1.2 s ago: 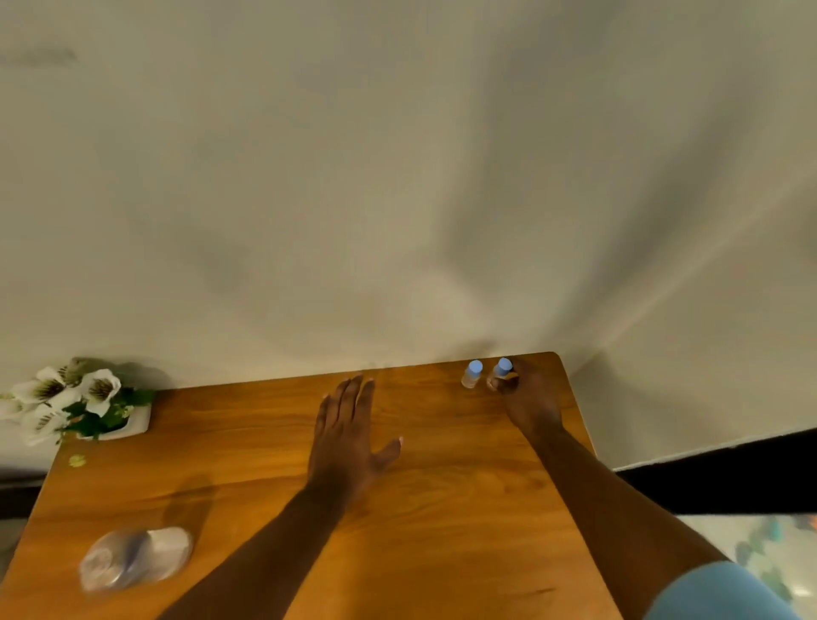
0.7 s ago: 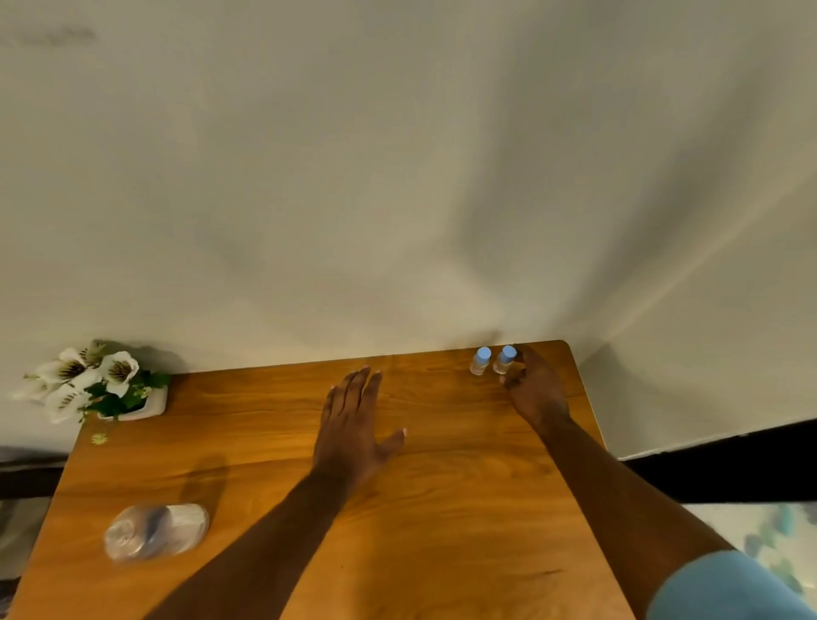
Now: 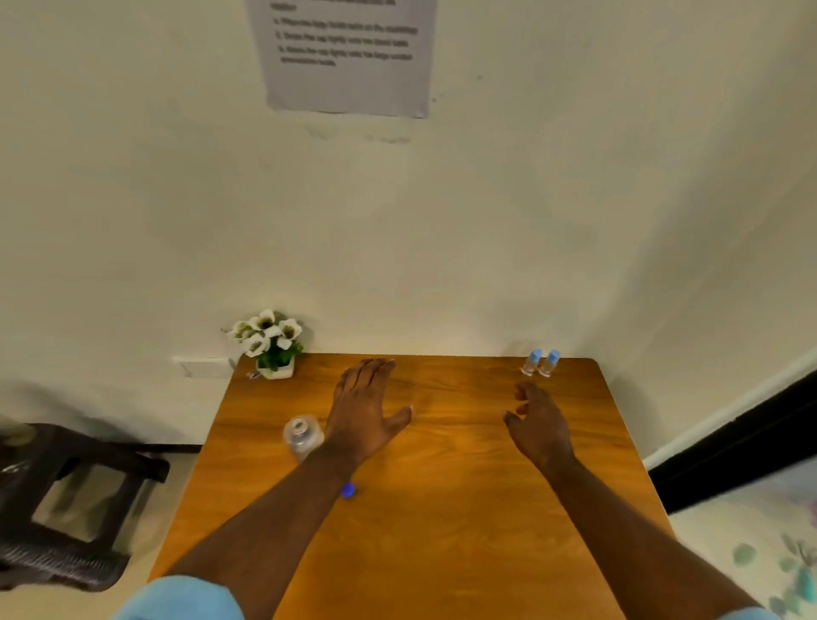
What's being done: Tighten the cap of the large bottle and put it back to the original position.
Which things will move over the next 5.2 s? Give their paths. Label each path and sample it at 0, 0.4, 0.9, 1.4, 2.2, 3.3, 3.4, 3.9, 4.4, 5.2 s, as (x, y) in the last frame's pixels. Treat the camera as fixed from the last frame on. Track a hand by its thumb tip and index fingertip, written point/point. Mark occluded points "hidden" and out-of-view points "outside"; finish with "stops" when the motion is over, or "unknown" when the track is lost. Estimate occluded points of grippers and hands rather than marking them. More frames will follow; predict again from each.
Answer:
large clear plastic bottle: (304, 436) (304, 436) (305, 441) (305, 438) (325, 355) (489, 146) (488, 146) (482, 130) (464, 152) (359, 278)
dark blue bottle cap: (349, 490) (349, 490) (349, 490) (344, 489) (382, 343) outside (522, 2) outside outside (357, 210)
left hand: (411, 404)/(393, 362) (311, 433)/(280, 396) (314, 466)/(289, 426) (318, 458)/(302, 423) (339, 366)/(324, 324) (538, 123)/(523, 61) (539, 120)/(523, 62) (535, 99)/(509, 38) (504, 125)/(485, 66) (368, 288)/(362, 243)
right hand: (504, 415)/(516, 386) (404, 468)/(407, 439) (347, 492)/(351, 463) (342, 491)/(341, 474) (374, 360)/(379, 338) outside outside outside outside (327, 272)/(352, 233)

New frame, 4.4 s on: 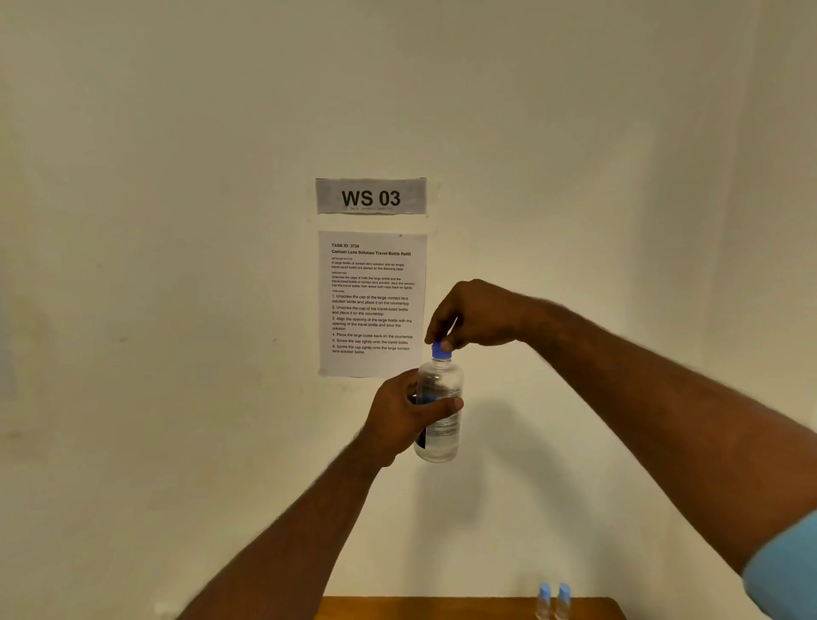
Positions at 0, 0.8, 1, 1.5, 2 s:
large clear plastic bottle: (439, 409) (364, 494) (341, 532) (309, 589) (314, 605)
dark blue bottle cap: (442, 350) (373, 444) (352, 485) (316, 567) (320, 585)
left hand: (456, 399)/(444, 371) (380, 503)/(376, 467) (358, 545)/(348, 499) outside/(231, 592) outside/(236, 609)
right hand: (445, 347)/(429, 336) (353, 489)/(370, 460) (329, 526)/(351, 498) (298, 602)/(316, 570) outside/(318, 591)

